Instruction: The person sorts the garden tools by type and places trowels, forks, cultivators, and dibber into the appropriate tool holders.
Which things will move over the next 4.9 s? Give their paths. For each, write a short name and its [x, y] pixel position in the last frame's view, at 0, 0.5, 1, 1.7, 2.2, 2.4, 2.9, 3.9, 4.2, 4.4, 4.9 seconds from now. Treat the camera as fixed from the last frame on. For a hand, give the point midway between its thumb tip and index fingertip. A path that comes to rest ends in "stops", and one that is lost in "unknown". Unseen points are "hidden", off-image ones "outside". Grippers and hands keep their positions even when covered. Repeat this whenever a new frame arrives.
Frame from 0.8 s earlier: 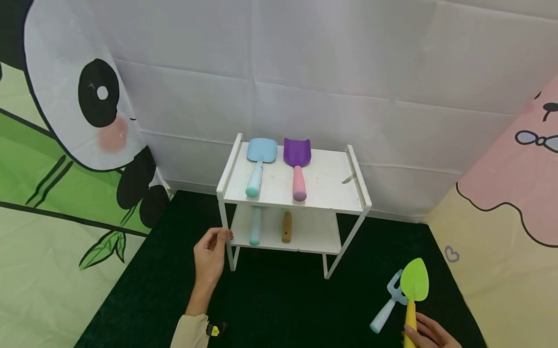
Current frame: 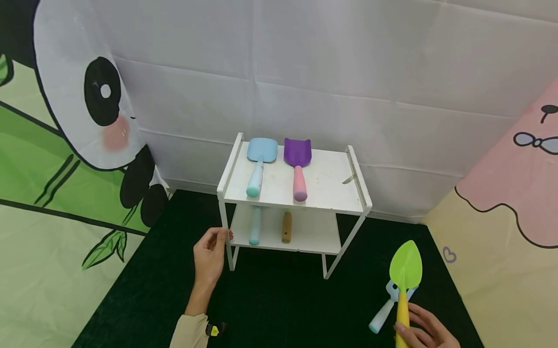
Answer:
green trowel with yellow handle: [404, 285] [397, 278] [386, 270] [370, 251] [361, 236] [357, 228] [351, 212] [341, 188] [341, 187] [340, 187] [336, 181]
right hand: [395, 310] [388, 302] [379, 297] [366, 283] [359, 267] [356, 260] [351, 244] [340, 213] [340, 208] [339, 206] [335, 194]

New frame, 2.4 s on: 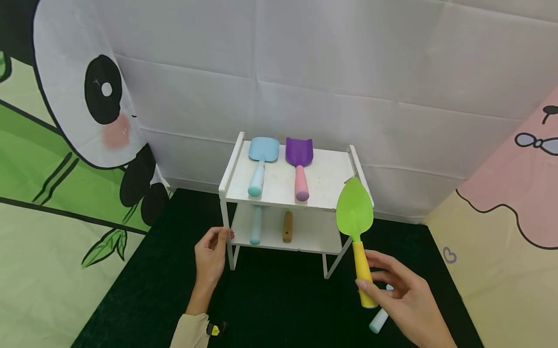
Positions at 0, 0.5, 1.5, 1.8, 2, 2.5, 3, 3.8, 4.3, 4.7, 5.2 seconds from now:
green trowel with yellow handle: [356, 233] [350, 217] [340, 191] [340, 190] [339, 190] [335, 184] [337, 172] [334, 166] stops
right hand: [354, 265] [350, 249] [339, 216] [339, 212] [338, 210] [334, 198] [331, 184] [325, 177] [330, 179] [337, 184] [344, 200]

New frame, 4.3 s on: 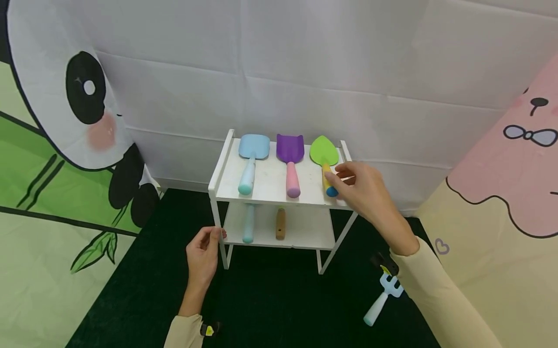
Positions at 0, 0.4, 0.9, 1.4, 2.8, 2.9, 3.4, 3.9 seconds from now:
right hand: [322, 175] [328, 180] [336, 196] [347, 215] [366, 261] [367, 263] [371, 279] [374, 293]

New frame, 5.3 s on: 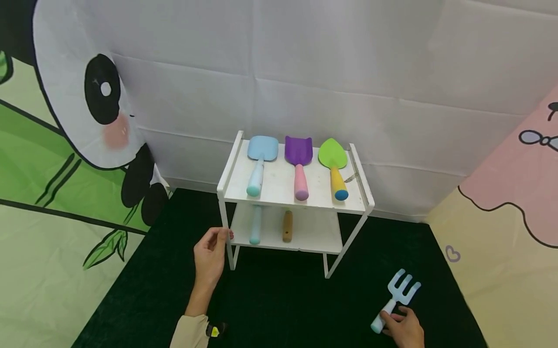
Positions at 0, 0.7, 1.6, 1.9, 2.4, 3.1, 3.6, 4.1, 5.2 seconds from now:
light blue three-pronged garden fork: [394, 300] [395, 303] [384, 303] [380, 302] [373, 303] [357, 299] [342, 289] [329, 275] [320, 243]
right hand: [379, 309] [377, 314] [369, 320] [366, 320] [361, 322] [346, 317] [332, 308] [323, 295] [314, 257]

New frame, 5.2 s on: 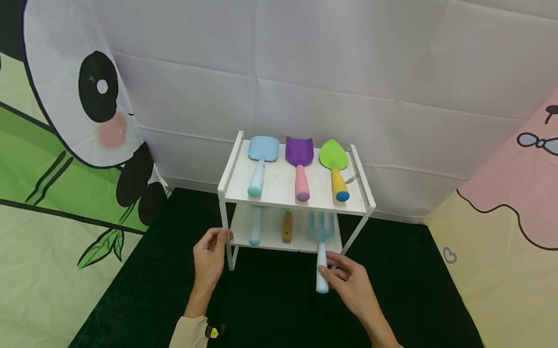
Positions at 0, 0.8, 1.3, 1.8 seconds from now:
light blue three-pronged garden fork: [322, 245] [320, 232] [319, 226] [318, 221]
right hand: [314, 258] [312, 241] [311, 233] [311, 228]

